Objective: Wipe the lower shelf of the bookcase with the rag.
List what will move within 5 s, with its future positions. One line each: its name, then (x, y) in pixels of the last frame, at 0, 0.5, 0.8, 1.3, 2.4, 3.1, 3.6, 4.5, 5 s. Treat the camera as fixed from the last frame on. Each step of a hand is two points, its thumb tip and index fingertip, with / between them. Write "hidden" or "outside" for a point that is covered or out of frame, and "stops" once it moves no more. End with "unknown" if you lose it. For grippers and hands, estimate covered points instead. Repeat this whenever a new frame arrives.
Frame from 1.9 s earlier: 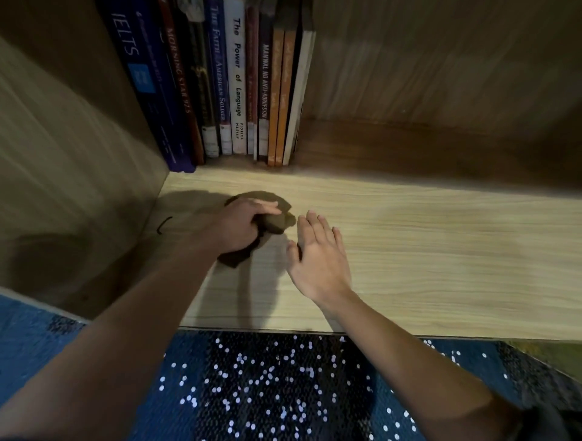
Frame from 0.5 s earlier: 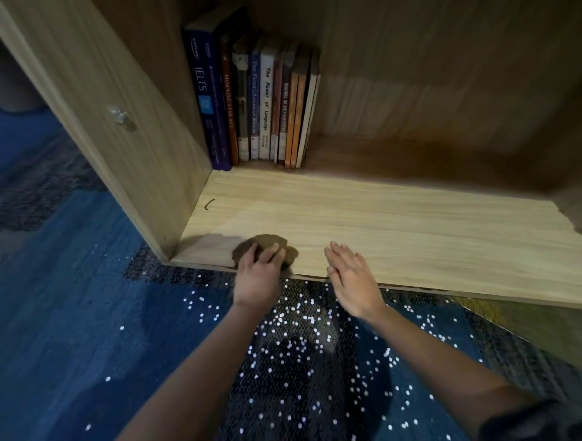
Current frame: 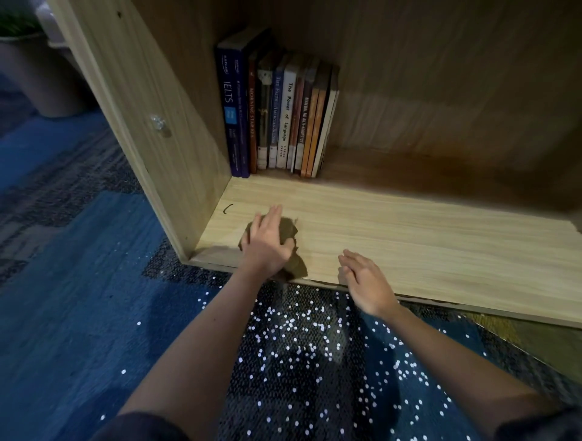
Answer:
olive brown rag: (276, 246) (267, 229) (255, 193) (248, 201) (266, 317) (258, 255) (368, 289) (302, 285) (313, 212)
left hand: (289, 238)/(280, 202) (240, 259)/(215, 239) (242, 255)/(215, 235) (241, 255)/(215, 237) (188, 289)/(186, 247) (185, 289)/(192, 254) (261, 282)/(274, 241) (272, 262)/(274, 243) (260, 250)/(239, 220)
right hand: (345, 265)/(338, 251) (253, 237)/(261, 213) (247, 199)/(243, 181) (255, 206)/(235, 195) (267, 302)/(260, 311) (253, 270)/(226, 249) (365, 311)/(350, 275) (318, 287)/(300, 266) (309, 214)/(307, 195)

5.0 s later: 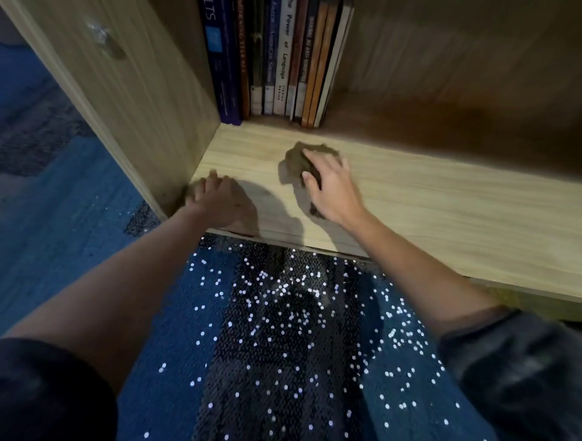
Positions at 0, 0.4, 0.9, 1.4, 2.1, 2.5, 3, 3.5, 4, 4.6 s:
olive brown rag: (312, 169) (276, 145) (214, 169) (268, 259) (326, 254) (367, 263) (492, 247) (469, 294) outside outside
left hand: (251, 211)/(228, 176) (252, 218)/(224, 174) (205, 205)/(203, 185) (227, 235)/(239, 226) (296, 237)/(293, 213) (345, 240)/(347, 220) (379, 240)/(387, 222) (443, 244)/(449, 224) (476, 257)/(471, 235) (509, 247)/(507, 229)
right hand: (308, 171)/(306, 149) (264, 154)/(263, 133) (223, 177)/(204, 172) (292, 256)/(264, 257) (330, 276)/(309, 262) (392, 267)/(366, 239) (481, 263)/(486, 235) (493, 306)/(463, 283) outside outside

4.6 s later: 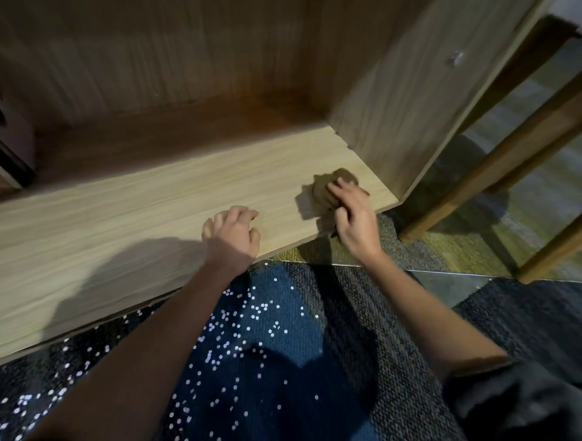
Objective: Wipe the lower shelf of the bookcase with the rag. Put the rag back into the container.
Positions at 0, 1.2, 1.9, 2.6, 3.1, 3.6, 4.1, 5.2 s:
olive brown rag: (335, 192) (233, 153) (73, 318) (20, 277) (50, 344) (53, 362) (50, 299) (239, 168)
left hand: (254, 222)/(253, 204) (198, 202)/(181, 188) (25, 302)/(1, 283) outside (10, 332)/(34, 350) (44, 350)/(49, 355) (31, 329)/outside (194, 180)/(191, 146)
right hand: (340, 206)/(332, 183) (218, 159)/(212, 147) (83, 325)/(53, 324) (25, 297)/outside (47, 361)/(21, 349) (73, 382)/(74, 324) (63, 268)/(76, 278) (272, 153)/(275, 162)

